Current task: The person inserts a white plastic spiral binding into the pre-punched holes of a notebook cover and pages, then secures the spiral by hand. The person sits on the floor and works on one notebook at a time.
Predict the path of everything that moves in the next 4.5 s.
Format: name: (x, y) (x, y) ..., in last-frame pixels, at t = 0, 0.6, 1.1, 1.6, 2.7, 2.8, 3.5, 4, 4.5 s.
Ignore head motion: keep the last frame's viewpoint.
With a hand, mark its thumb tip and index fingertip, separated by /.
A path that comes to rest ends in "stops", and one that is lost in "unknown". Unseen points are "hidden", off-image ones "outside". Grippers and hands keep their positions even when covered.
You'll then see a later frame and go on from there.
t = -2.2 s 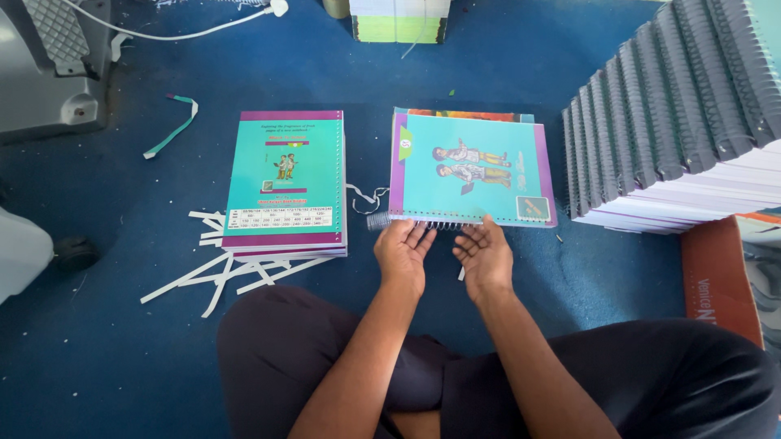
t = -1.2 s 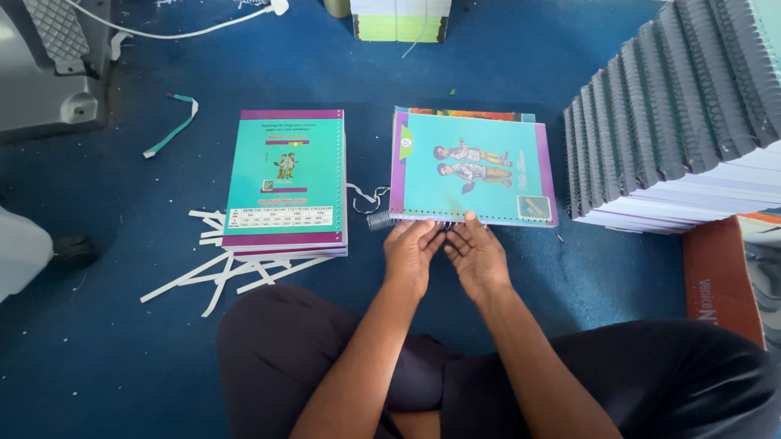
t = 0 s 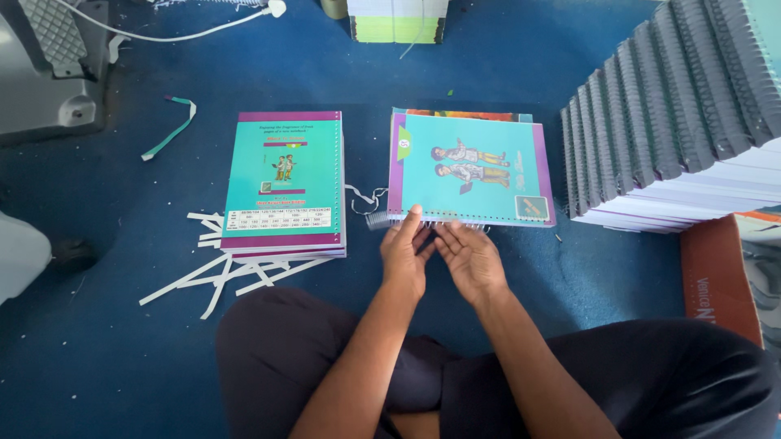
right hand: (456, 221)/(454, 219) (462, 226)/(455, 220) (465, 217)/(457, 227) (489, 221)/(469, 221) (493, 216)/(479, 225) (495, 217)/(478, 225) (460, 222)/(463, 212) (463, 221)/(456, 217) (459, 218)/(457, 220)

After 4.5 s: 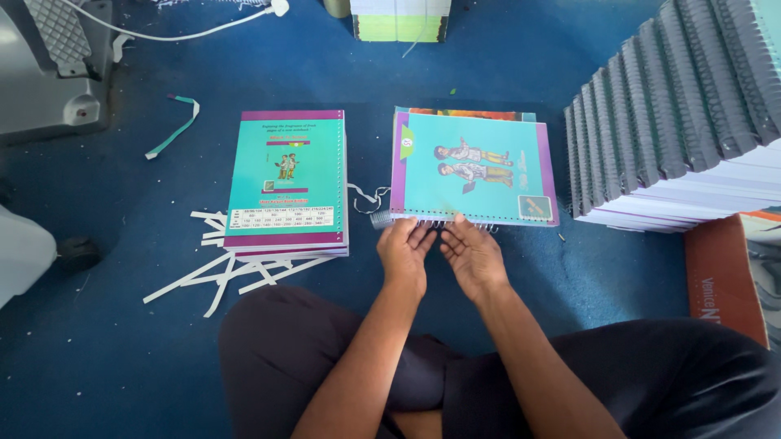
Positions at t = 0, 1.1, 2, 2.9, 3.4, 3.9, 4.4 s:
right hand: (460, 218)/(457, 220) (472, 222)/(462, 220) (493, 220)/(475, 224) (503, 212)/(482, 229) (467, 223)/(465, 217) (462, 222)/(459, 215) (467, 216)/(457, 221)

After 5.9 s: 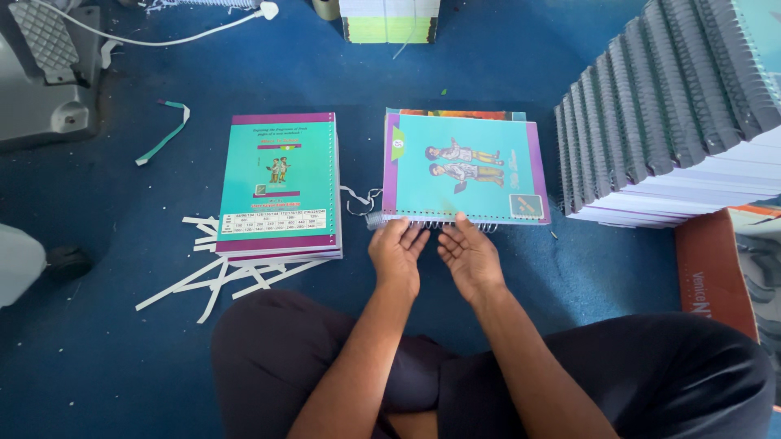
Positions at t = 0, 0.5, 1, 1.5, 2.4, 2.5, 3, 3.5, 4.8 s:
right hand: (460, 215)/(453, 223) (453, 223)/(449, 224) (476, 220)/(463, 219) (490, 218)/(469, 223) (500, 213)/(478, 231) (500, 213)/(480, 227) (494, 210)/(473, 217) (463, 217)/(464, 216) (459, 217)/(450, 216)

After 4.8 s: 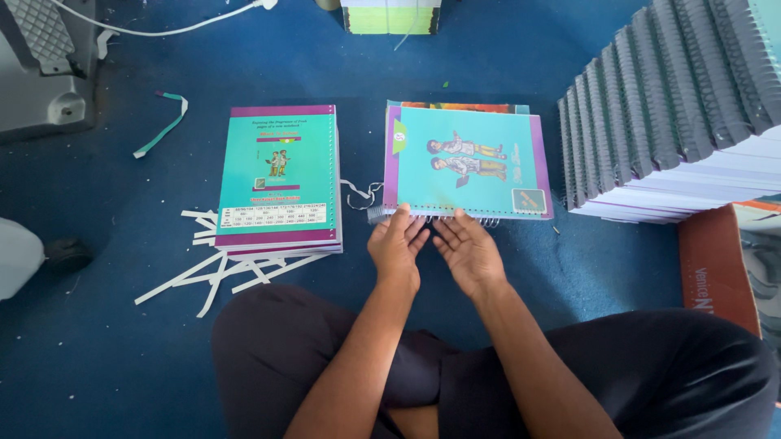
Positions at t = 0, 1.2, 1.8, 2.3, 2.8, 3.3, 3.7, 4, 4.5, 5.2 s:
left hand: (403, 207)/(406, 214) (396, 205)/(403, 208) (405, 203)/(409, 212) (423, 212)/(420, 212) (401, 213)/(405, 208) (400, 203)/(404, 217) (401, 208)/(404, 211) (401, 202)/(405, 213) (399, 201)/(406, 207) (406, 209)/(409, 209)
right hand: (461, 213)/(451, 212) (466, 212)/(459, 213) (479, 215)/(466, 210) (481, 209)/(468, 220) (473, 209)/(465, 222) (481, 215)/(468, 217) (488, 208)/(472, 223) (506, 213)/(480, 217) (508, 210)/(484, 219) (508, 207)/(487, 211)

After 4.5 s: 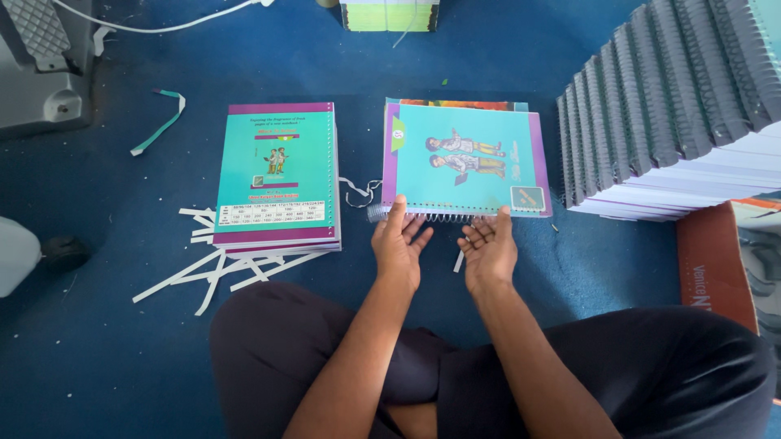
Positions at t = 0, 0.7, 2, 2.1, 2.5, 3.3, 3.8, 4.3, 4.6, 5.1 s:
left hand: (399, 199)/(406, 205) (406, 207)/(409, 208) (412, 203)/(412, 213) (405, 204)/(410, 207) (406, 210)/(410, 208) (408, 209)/(400, 202) (399, 200)/(401, 206) (406, 202)/(400, 209) (400, 198)/(402, 207) (414, 203)/(414, 211)
right hand: (508, 209)/(484, 217) (508, 206)/(487, 209) (468, 211)/(469, 207) (471, 209)/(471, 208) (481, 201)/(466, 210) (470, 203)/(461, 213) (461, 211)/(459, 212) (476, 212)/(462, 210) (479, 210)/(466, 212) (505, 207)/(476, 211)

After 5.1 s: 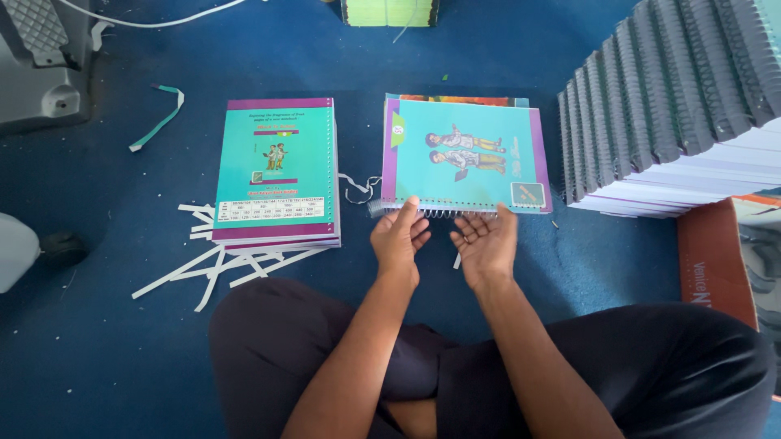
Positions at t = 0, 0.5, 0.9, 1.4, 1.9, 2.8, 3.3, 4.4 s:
left hand: (413, 201)/(413, 208) (408, 197)/(411, 205) (402, 201)/(407, 201) (403, 201)/(408, 202) (402, 202)/(404, 204) (398, 196)/(406, 203) (402, 208)/(402, 205) (413, 199)/(410, 208)
right hand: (504, 205)/(475, 208) (512, 214)/(482, 211) (514, 215)/(491, 216) (513, 218)/(492, 216) (510, 214)/(493, 214) (512, 203)/(493, 213) (515, 199)/(494, 216) (455, 212)/(460, 199)

